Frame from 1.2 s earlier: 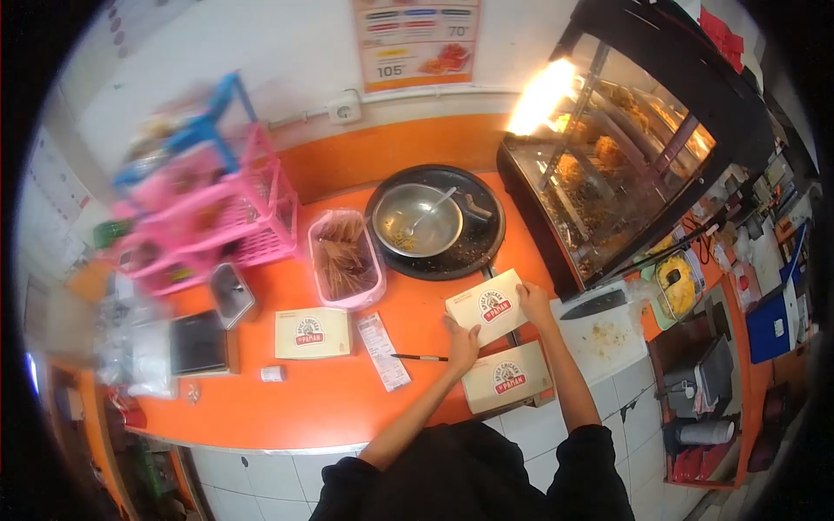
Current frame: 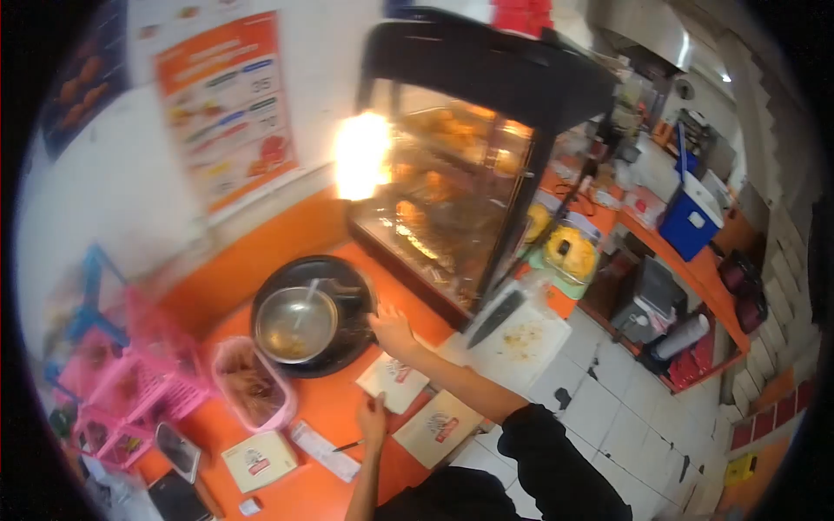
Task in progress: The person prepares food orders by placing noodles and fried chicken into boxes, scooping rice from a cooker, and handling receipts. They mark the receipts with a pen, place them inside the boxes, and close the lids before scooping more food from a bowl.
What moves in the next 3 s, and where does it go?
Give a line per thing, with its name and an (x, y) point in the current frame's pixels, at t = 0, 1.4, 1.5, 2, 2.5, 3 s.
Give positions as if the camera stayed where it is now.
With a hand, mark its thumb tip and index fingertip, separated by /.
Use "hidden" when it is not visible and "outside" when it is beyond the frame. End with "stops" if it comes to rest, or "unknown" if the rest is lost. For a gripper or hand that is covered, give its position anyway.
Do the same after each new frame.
metal spoon: (304, 307) (299, 312) (298, 310) (309, 309) (311, 330) (305, 319)
left hand: (382, 396)/(379, 399) (298, 333)/(292, 329) (297, 335)/(292, 330) (287, 347)/(283, 342) (291, 359)/(289, 355) (251, 359)/(244, 346)
right hand: (381, 330)/(381, 326) (306, 295)/(306, 294) (306, 288)/(307, 287) (316, 290)/(314, 294) (316, 315)/(311, 317) (311, 304)/(305, 305)

